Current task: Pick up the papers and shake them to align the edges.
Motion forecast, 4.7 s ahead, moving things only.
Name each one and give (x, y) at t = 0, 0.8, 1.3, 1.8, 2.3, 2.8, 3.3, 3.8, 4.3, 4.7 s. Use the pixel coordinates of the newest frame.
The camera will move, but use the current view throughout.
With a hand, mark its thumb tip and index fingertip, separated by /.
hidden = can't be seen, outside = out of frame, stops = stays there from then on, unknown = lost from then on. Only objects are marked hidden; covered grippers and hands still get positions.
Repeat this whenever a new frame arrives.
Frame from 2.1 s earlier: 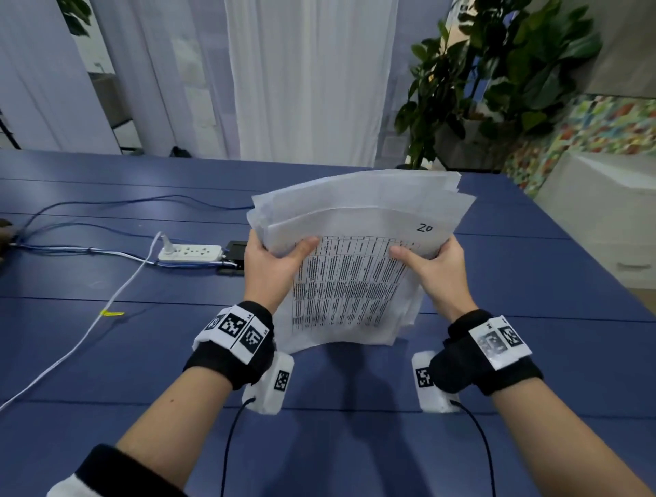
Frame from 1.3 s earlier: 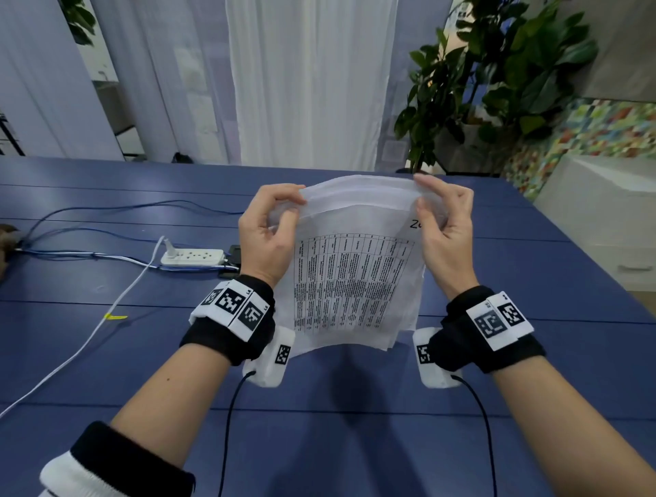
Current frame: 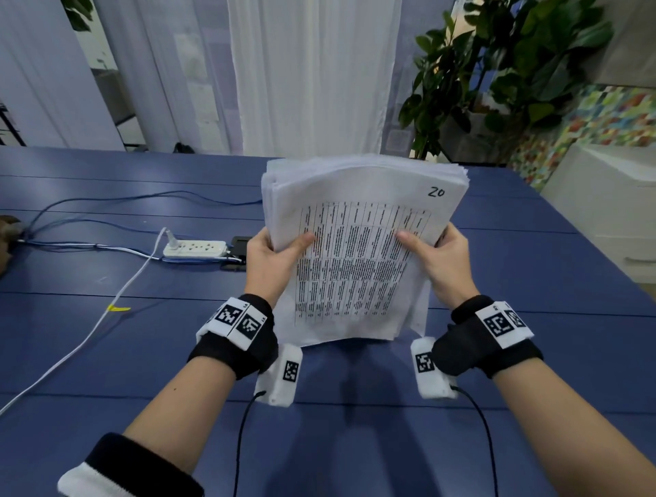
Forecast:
stack of printed white papers: (355, 254) (351, 266) (343, 269) (348, 250) (348, 260) (351, 261) (354, 271) (352, 277) stops
left hand: (312, 237)/(302, 226) (305, 235)/(296, 228) (296, 229)/(291, 226) (293, 213)/(283, 205) (307, 239)/(290, 227) (311, 253)/(304, 242) (319, 195)/(299, 168) (300, 193)/(298, 200) (288, 193)/(291, 191) (330, 254)/(289, 213)
right hand: (400, 235)/(410, 220) (429, 243)/(429, 248) (412, 246)/(410, 243) (435, 218)/(402, 222) (385, 255)/(391, 239) (386, 260)/(392, 244) (411, 206)/(455, 161) (413, 204)/(414, 177) (398, 210)/(395, 185) (385, 262)/(392, 243)

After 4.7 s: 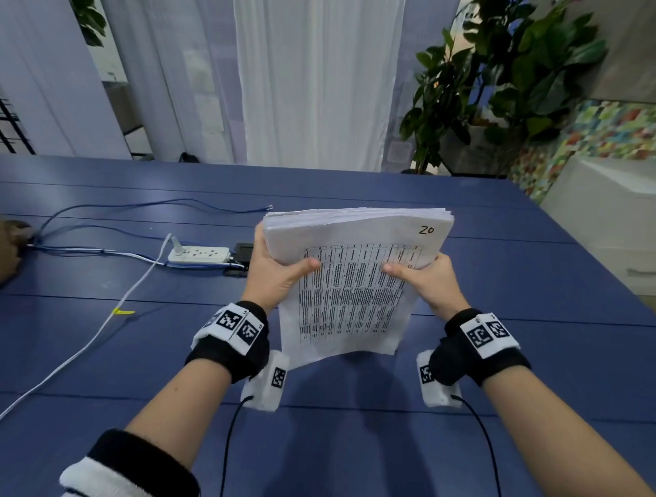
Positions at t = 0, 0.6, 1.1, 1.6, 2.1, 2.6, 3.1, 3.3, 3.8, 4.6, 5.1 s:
stack of printed white papers: (351, 284) (352, 278) (348, 267) (349, 255) (346, 265) (345, 266) (340, 262) (338, 260) (342, 263) (346, 265) (346, 258)
left hand: (330, 259)/(291, 220) (316, 274)/(306, 261) (316, 270)/(308, 259) (312, 264)/(303, 251) (311, 275)/(304, 266) (311, 263)/(302, 252) (308, 261)/(299, 249) (306, 261)/(296, 252) (312, 275)/(303, 263) (315, 300)/(310, 292) (309, 269)/(301, 257)
right hand: (383, 268)/(390, 250) (382, 277)/(390, 260) (377, 277)/(384, 263) (383, 270)/(392, 255) (378, 282)/(382, 272) (404, 291)/(401, 284) (398, 285)/(395, 280) (392, 293)/(387, 286) (413, 275)/(383, 276) (363, 303)/(368, 294) (375, 275)/(378, 259)

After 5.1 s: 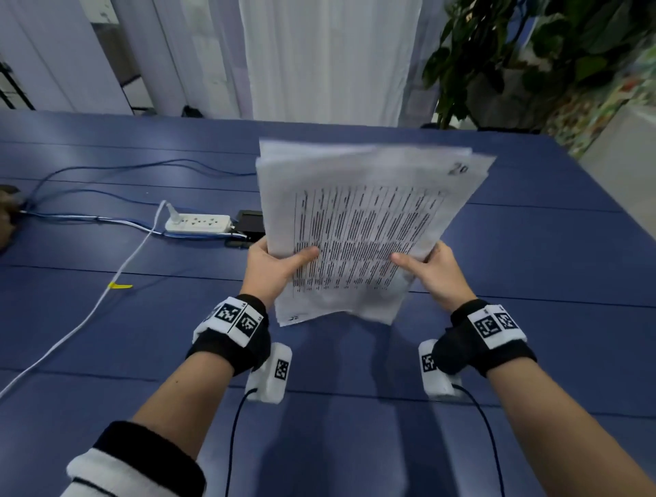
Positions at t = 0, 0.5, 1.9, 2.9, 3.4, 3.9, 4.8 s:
stack of printed white papers: (358, 235) (357, 231) (348, 256) (347, 257) (347, 253) (344, 252) (351, 242)
left hand: (314, 248)/(306, 234) (314, 234)/(301, 219) (309, 266)/(302, 253) (306, 260)/(296, 245) (308, 255)/(293, 239) (303, 258)/(294, 242) (319, 269)/(314, 259)
right hand: (391, 254)/(395, 235) (398, 237)/(402, 220) (414, 313)/(409, 307) (399, 310)/(391, 300) (395, 305)/(394, 287) (393, 289)/(409, 266) (385, 268)/(388, 254)

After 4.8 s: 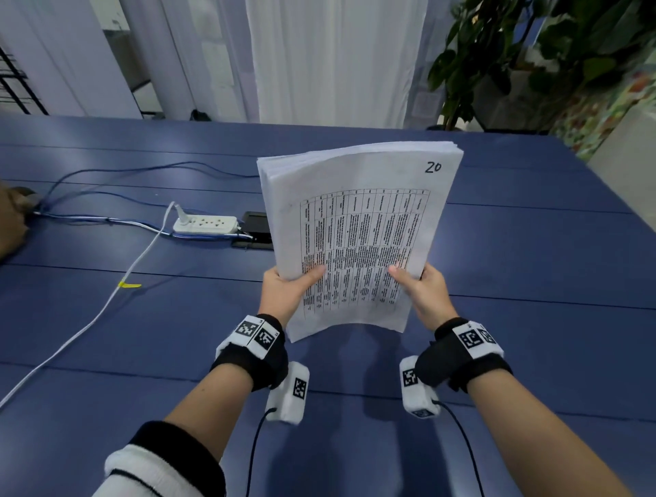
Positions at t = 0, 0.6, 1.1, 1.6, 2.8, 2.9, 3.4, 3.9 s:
stack of printed white papers: (356, 242) (351, 252) (352, 254) (363, 308) (343, 293) (343, 292) (346, 292) (349, 297)
left hand: (323, 269)/(318, 258) (310, 247)/(305, 236) (284, 244)/(278, 232) (295, 273)/(294, 261) (277, 292)/(269, 278) (277, 291)/(268, 276) (272, 290)/(268, 275) (284, 307)/(281, 287)
right hand: (389, 268)/(392, 254) (391, 278)/(394, 263) (408, 272)/(407, 257) (396, 274)/(414, 265) (408, 294)/(415, 272) (408, 293)/(414, 272) (419, 289)/(425, 265) (411, 305)/(415, 283)

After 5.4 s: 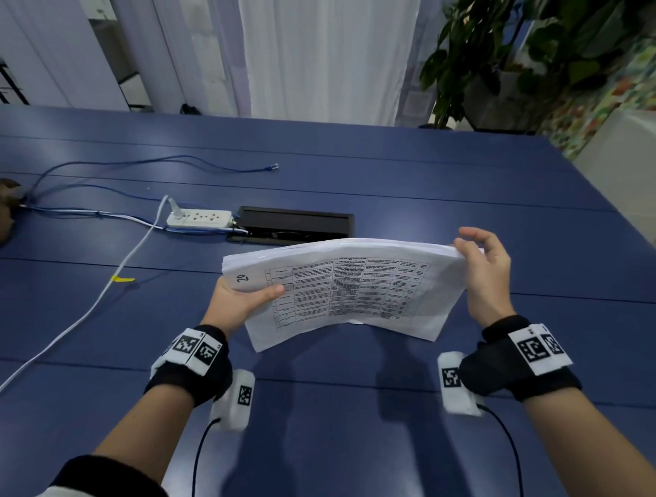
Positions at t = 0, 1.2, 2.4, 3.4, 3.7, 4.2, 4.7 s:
left hand: (281, 289)/(278, 272) (279, 275)/(277, 264) (268, 270)/(268, 266) (271, 270)/(270, 261) (274, 276)/(270, 260) (272, 263)/(266, 248) (275, 260)/(266, 257)
right hand: (455, 238)/(458, 235) (462, 267)/(467, 267) (435, 255)/(437, 234) (449, 246)/(449, 249) (443, 243)/(441, 245) (417, 266)/(425, 234) (430, 248)/(431, 248)

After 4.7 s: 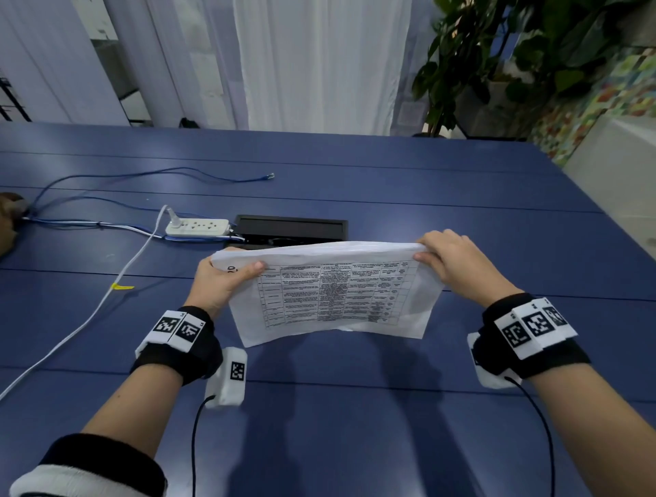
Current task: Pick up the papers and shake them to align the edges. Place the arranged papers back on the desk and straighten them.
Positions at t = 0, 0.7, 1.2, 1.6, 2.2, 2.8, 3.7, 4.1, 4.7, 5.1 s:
stack of printed white papers: (331, 289) (337, 288) (339, 286) (336, 319) (361, 324) (334, 336) (348, 353) (350, 349) (353, 338) (350, 334)
left hand: (269, 264)/(260, 260) (275, 293)/(270, 275) (279, 293)/(273, 272) (276, 306)/(275, 291) (274, 325)/(273, 327) (298, 341)/(287, 331) (293, 350)/(298, 342) (295, 340)/(301, 326) (292, 348)/(297, 326) (290, 370)/(305, 363)
right hand: (417, 249)/(418, 249) (398, 289)/(402, 267) (397, 298)/(399, 276) (399, 323)/(398, 303) (409, 346)/(412, 339) (415, 350)/(414, 343) (396, 354)/(387, 359) (399, 347)/(401, 352) (418, 365)/(415, 360) (419, 381)/(417, 378)

